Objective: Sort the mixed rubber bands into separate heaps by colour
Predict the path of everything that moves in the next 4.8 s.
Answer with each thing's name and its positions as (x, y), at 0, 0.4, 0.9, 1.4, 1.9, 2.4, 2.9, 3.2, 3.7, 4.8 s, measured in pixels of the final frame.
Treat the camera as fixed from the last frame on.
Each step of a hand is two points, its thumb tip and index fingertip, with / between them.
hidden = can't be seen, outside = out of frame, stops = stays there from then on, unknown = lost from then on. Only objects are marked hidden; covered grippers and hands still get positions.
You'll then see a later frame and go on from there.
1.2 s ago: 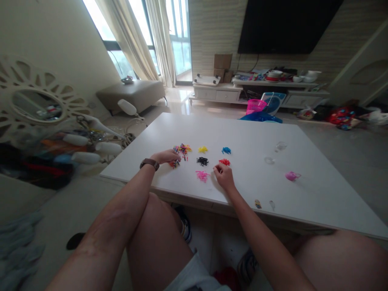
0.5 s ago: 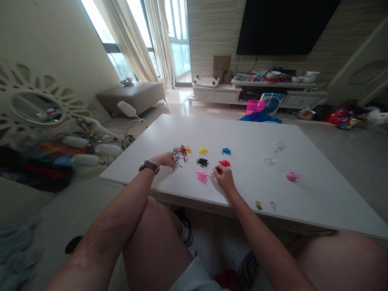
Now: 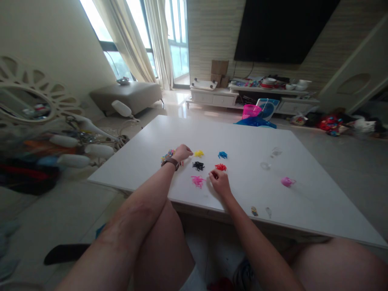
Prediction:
black rubber band: hidden hidden hidden (208, 172) (208, 168) (202, 165) hidden hidden hidden hidden
red rubber band: hidden hidden hidden hidden hidden hidden (207, 167) (219, 165) hidden hidden
blue rubber band: hidden hidden hidden hidden hidden hidden hidden hidden (214, 164) (224, 153)
left hand: (192, 155)/(191, 155) (197, 148)/(197, 155) (202, 168)/(205, 167) (208, 174)/(209, 173) (204, 164)/(204, 162) (200, 161)/(198, 158) (206, 171)/(207, 166) (207, 168)/(206, 165) (207, 165)/(207, 161) (179, 154)/(178, 154)
right hand: (210, 174)/(210, 178) (210, 173)/(210, 178) (210, 172)/(209, 172) (208, 174)/(207, 174) (210, 171)/(210, 173) (203, 164)/(203, 163) (206, 167)/(203, 168) (219, 165)/(217, 165) (214, 167)/(213, 166) (225, 154)/(225, 154)

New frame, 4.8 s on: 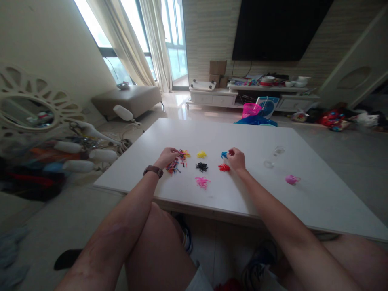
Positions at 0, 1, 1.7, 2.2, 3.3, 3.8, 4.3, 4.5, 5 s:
left hand: (181, 156)/(181, 155) (173, 164)/(174, 163) (176, 162)/(176, 162) (177, 163)/(178, 163) (182, 164)/(181, 162) (182, 166)/(182, 162) (183, 165)/(183, 163) (185, 164)/(183, 164) (177, 170)/(178, 169)
right hand: (228, 154)/(228, 154) (219, 172)/(216, 171) (218, 172)/(215, 171) (218, 173)/(215, 173) stops

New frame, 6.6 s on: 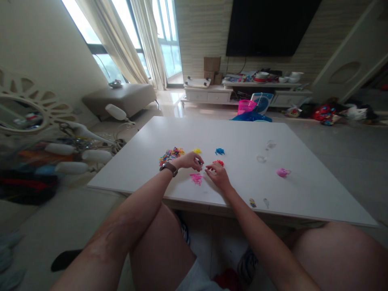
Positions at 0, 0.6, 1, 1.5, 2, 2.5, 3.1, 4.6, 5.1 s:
blue rubber band: (201, 165) (205, 167) (224, 155) (222, 149) hidden hidden hidden hidden hidden
red rubber band: hidden hidden hidden hidden (205, 163) (222, 162) (222, 163) hidden hidden
left hand: (202, 171)/(203, 166) (206, 172)/(206, 167) (203, 167)/(201, 165) (203, 165)/(202, 165) (204, 166)/(203, 167) (200, 152)/(199, 153) (178, 145)/(179, 144) (171, 162)/(171, 160) (171, 162)/(170, 161)
right hand: (206, 170)/(205, 169) (207, 170)/(207, 172) (226, 157)/(225, 160) (224, 148)/(223, 150) (206, 165)/(205, 166) (225, 161)/(224, 163) (225, 163)/(224, 164) stops

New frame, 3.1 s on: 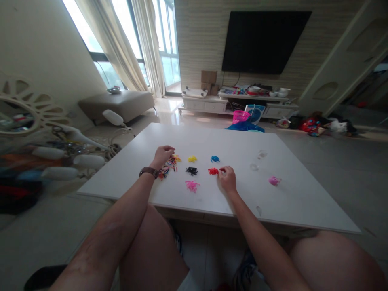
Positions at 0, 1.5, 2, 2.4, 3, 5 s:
left hand: (175, 152)/(176, 151) (167, 169)/(167, 167) (167, 169)/(166, 168) (168, 171)/(169, 169) (170, 170)/(169, 169) (170, 174)/(171, 172)

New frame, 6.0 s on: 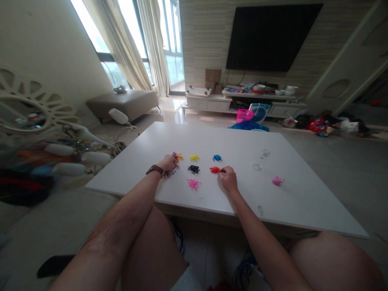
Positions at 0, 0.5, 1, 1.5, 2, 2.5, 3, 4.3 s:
red rubber band: hidden hidden (199, 170) (208, 175) (219, 170) hidden hidden hidden
black rubber band: hidden hidden hidden hidden (202, 175) (201, 174) (207, 176) (197, 170)
left hand: (174, 168)/(175, 168) (177, 164)/(176, 163) (199, 171)/(198, 171) (209, 178)/(207, 176) (204, 178)/(203, 175) (203, 177)/(202, 175) (208, 181)/(207, 178) (194, 161)/(192, 159)
right hand: (221, 172)/(220, 174) (221, 172)/(220, 174) (212, 176)/(210, 176) (210, 177)/(208, 178) (222, 168)/(221, 169) (219, 169)/(218, 169) (208, 178)/(206, 175) (198, 171)/(198, 173)

